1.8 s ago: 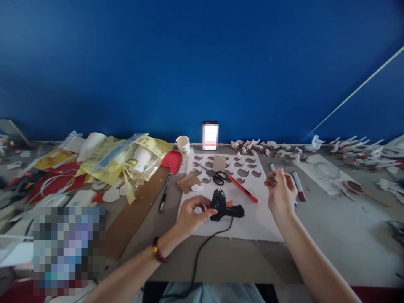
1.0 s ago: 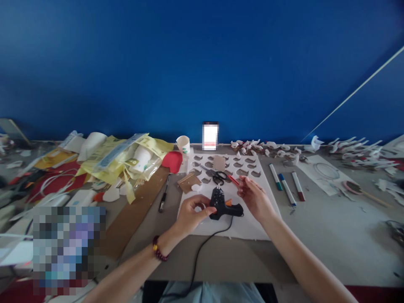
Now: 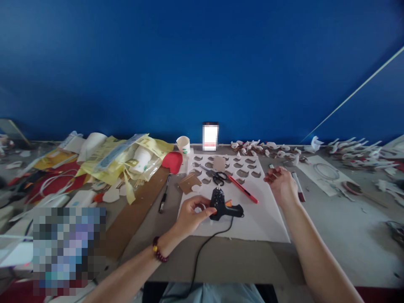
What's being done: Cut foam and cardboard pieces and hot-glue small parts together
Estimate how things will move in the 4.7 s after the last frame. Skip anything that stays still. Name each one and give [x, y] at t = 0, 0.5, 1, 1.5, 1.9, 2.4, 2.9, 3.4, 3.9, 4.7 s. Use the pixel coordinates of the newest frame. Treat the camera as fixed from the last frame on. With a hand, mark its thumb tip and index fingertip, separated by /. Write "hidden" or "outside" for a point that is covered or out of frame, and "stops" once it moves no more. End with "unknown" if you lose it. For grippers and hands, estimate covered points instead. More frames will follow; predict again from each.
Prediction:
right hand: [278, 164]/[277, 172] [276, 173]/[278, 177] [246, 178]/[244, 178] [226, 196]/[228, 193] [226, 197]/[227, 193] [228, 195]/[227, 195] [233, 191]/[231, 195] [279, 169]/[277, 175] [280, 175]/[281, 176] [226, 194]/[228, 192]

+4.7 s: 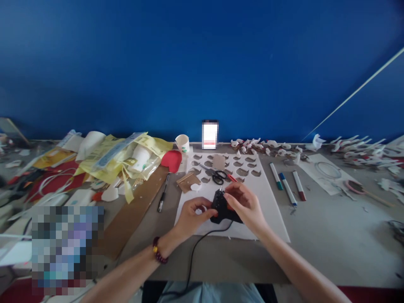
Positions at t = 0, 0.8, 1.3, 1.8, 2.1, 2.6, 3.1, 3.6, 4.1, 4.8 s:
black hot glue gun: [221, 208] [221, 208] [219, 205] [217, 203] [217, 203] [217, 203] [217, 203] [217, 202] [215, 199] [213, 200]
left hand: [217, 211]/[214, 210] [217, 210]/[214, 209] [214, 206]/[210, 205] [212, 204]/[209, 203] [212, 204]/[209, 202] [212, 204]/[209, 202] [212, 203]/[209, 202] [213, 203]/[209, 201] [209, 198]/[209, 196] [207, 197]/[207, 195]
right hand: [225, 194]/[226, 191] [229, 191]/[228, 192] [286, 167]/[283, 175] [286, 170]/[283, 170] [284, 172]/[283, 175] [287, 175]/[287, 170] [279, 169]/[274, 169] [229, 191]/[224, 182] [221, 206]/[220, 183] [220, 210]/[218, 185]

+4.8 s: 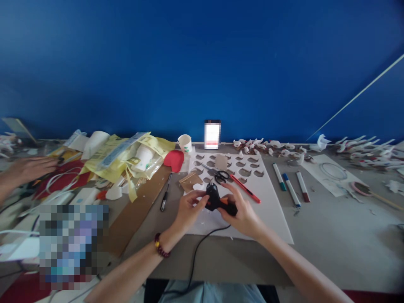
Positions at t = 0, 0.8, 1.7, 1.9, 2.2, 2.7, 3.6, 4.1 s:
left hand: [209, 197]/[209, 195] [198, 184]/[200, 185] [174, 171]/[174, 185] unknown

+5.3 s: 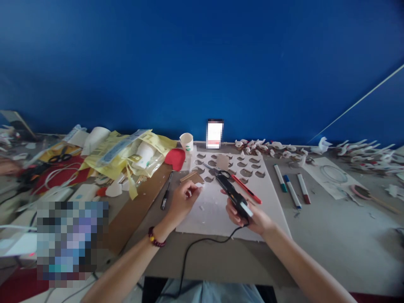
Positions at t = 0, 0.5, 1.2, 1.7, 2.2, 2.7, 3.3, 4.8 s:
black hot glue gun: [234, 195] [234, 185] [236, 188] [236, 188] [226, 192] [221, 198] [223, 196] [234, 185]
left hand: [201, 188]/[197, 193] [196, 185]/[189, 197] [187, 177]/[189, 180] [186, 177]/[187, 176] [211, 195]/[213, 195] [210, 194]/[210, 201] [210, 194]/[211, 198] [186, 178]/[186, 186]
right hand: [243, 202]/[225, 196] [242, 188]/[223, 192] [240, 196]/[227, 195] [239, 198]/[226, 195] [226, 206]/[219, 203] [221, 210]/[217, 212] [222, 209]/[216, 209] [235, 198]/[225, 192]

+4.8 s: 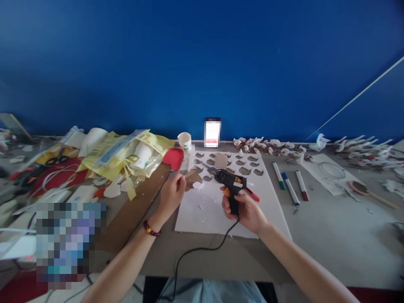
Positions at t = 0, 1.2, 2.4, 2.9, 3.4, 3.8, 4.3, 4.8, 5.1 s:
black hot glue gun: [232, 183] [246, 177] [251, 175] [231, 193] [248, 177] [258, 177] [257, 179] [263, 181] [263, 181]
small white foam piece: [197, 184] [197, 184] [197, 184] [197, 184] [196, 181] [201, 185] [207, 192] stops
left hand: [184, 177]/[184, 185] [173, 170]/[176, 172] [191, 180]/[192, 182] [196, 186]/[197, 181] [195, 184]/[198, 178] [200, 190]/[202, 181] [205, 197]/[209, 188] [192, 183]/[197, 173] [194, 183]/[196, 184]
right hand: [234, 196]/[224, 191] [249, 185]/[240, 185] [249, 180]/[242, 185] [227, 201]/[232, 202] [245, 180]/[254, 196] [254, 178]/[263, 191] [253, 180]/[264, 192] [237, 186]/[245, 192] [228, 164]/[229, 159]

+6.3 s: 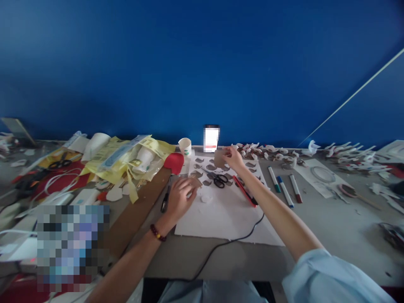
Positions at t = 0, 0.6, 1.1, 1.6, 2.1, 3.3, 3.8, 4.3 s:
jagged brown cardboard piece: [220, 157] [208, 179] [197, 179] [193, 178] [193, 175] [206, 198] [206, 198] [209, 195]
left hand: [195, 188]/[199, 188] [200, 193]/[201, 186] [197, 187]/[196, 194] [192, 184]/[190, 192] [195, 183]/[194, 189] [198, 190]/[199, 187] [196, 187]/[197, 183] [185, 179]/[186, 188]
right hand: [222, 156]/[223, 150] [212, 175]/[212, 167] [206, 191]/[207, 190] [216, 186]/[214, 188] unknown

